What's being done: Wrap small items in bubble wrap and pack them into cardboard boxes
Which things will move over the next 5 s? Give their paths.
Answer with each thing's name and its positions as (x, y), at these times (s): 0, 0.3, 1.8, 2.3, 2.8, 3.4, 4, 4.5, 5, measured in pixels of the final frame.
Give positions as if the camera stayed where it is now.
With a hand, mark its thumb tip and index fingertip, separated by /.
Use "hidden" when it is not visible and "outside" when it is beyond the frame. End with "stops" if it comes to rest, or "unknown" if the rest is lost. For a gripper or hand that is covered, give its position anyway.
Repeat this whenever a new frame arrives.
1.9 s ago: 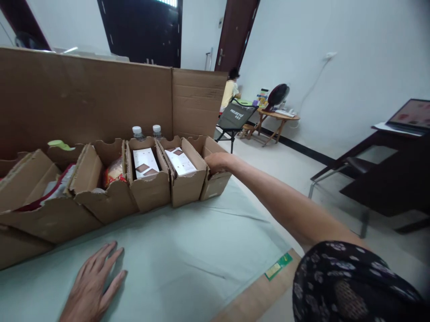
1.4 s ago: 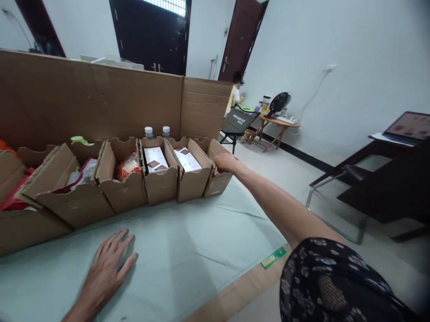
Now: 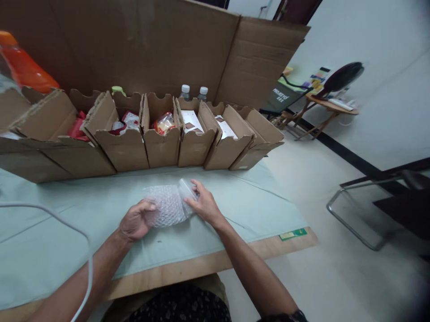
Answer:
bubble wrap sheet: (168, 205) (173, 196) (160, 213) (159, 218) (160, 220) (164, 227) stops
bubble wrap sheet: hidden hidden hidden hidden hidden (160, 179) (148, 204) (158, 191) (166, 203)
right hand: (185, 199)/(188, 184) (209, 187)/(206, 183) (233, 132)/(229, 139) unknown

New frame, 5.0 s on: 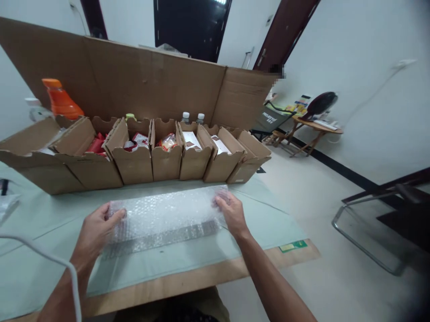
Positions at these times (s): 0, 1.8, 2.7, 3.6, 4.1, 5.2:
bubble wrap sheet: (168, 213) (175, 208) stops
bubble wrap sheet: hidden (154, 225) (163, 265) (173, 229) stops
right hand: (215, 195)/(214, 193) (187, 229)/(179, 222) (179, 250)/(178, 225) (172, 144)/(166, 146) (164, 147)/(162, 149) (170, 215)/(169, 223)

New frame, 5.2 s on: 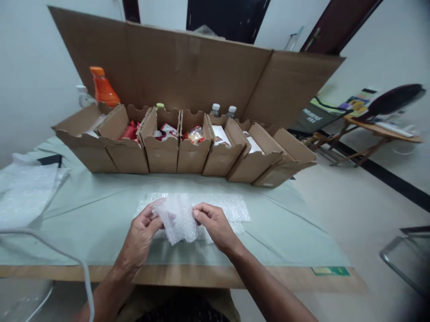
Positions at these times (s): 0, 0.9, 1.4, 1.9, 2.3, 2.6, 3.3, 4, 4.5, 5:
bubble wrap sheet: (176, 217) (160, 205) (155, 204) (169, 210) (161, 206) (160, 203) (158, 208) hidden hidden hidden
bubble wrap sheet: hidden hidden (183, 205) (193, 214) (194, 209) (194, 209) (194, 209) hidden hidden hidden
bubble wrap sheet: hidden hidden hidden hidden hidden hidden (138, 146) (166, 211) (178, 207) (162, 204)
left hand: (166, 212)/(163, 198) (157, 209)/(158, 205) (155, 208)/(153, 210) (176, 230)/(181, 214) (161, 218)/(166, 210) (156, 217)/(162, 209) (150, 212)/(140, 193) (157, 203)/(151, 181) (170, 224)/(177, 211) (176, 222)/(179, 211)

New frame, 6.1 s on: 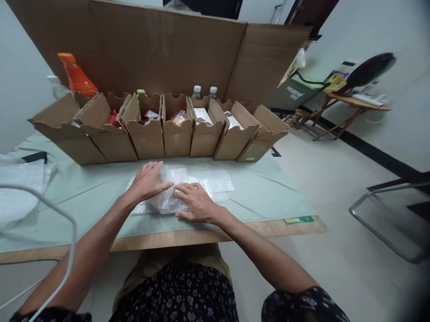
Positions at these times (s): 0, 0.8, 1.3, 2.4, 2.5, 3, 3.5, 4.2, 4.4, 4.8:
bubble wrap sheet: (169, 190) (178, 191) (181, 194) outside outside outside (8, 190) outside stops
left hand: (168, 184)/(162, 166) (171, 190)/(169, 181) (169, 190)/(168, 184) outside outside outside (20, 178)/(7, 177) (141, 193)/(138, 181) (141, 194)/(137, 181) (139, 198)/(136, 185)
right hand: (176, 216)/(172, 198) (205, 194)/(205, 182) (209, 192)/(208, 189) (83, 146)/(49, 106) (126, 177)/(113, 163) (165, 195)/(160, 189) (165, 200)/(159, 198) (162, 200)/(161, 194) (160, 202)/(160, 195) (157, 208)/(159, 198)

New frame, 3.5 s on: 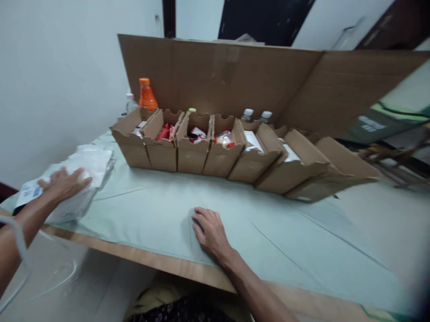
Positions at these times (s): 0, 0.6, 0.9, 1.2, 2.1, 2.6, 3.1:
open cardboard box of snack packets: (336, 172) (336, 172) (336, 172) (336, 172) (336, 172) (324, 214) (261, 181)
bubble wrap sheet: (77, 179) (48, 198) (48, 198) (48, 198) hidden hidden hidden
left hand: (86, 171)/(78, 167) (172, 208)/(171, 193) (172, 209)/(170, 194) (169, 213)/(169, 197) (167, 216)/(166, 203) unknown
right hand: (195, 223)/(189, 218) (192, 222)/(192, 214) (190, 224)/(190, 215) (186, 230)/(190, 219) (353, 209)/(350, 186) (346, 216)/(335, 216) outside

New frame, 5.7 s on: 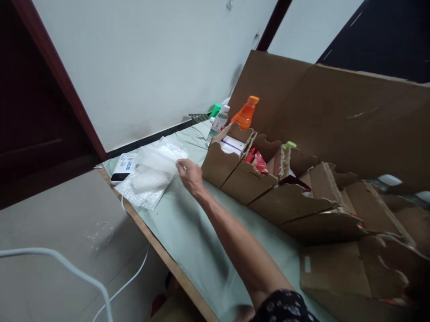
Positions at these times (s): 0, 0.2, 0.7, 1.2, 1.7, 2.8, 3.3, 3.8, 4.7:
open cardboard box of snack packets: (356, 273) (356, 273) (356, 273) (356, 273) (356, 273) outside outside outside outside
bubble wrap sheet: (160, 163) (195, 171) outside outside outside hidden outside outside outside
right hand: (179, 165)/(174, 166) (209, 176)/(203, 176) outside outside outside outside outside outside outside

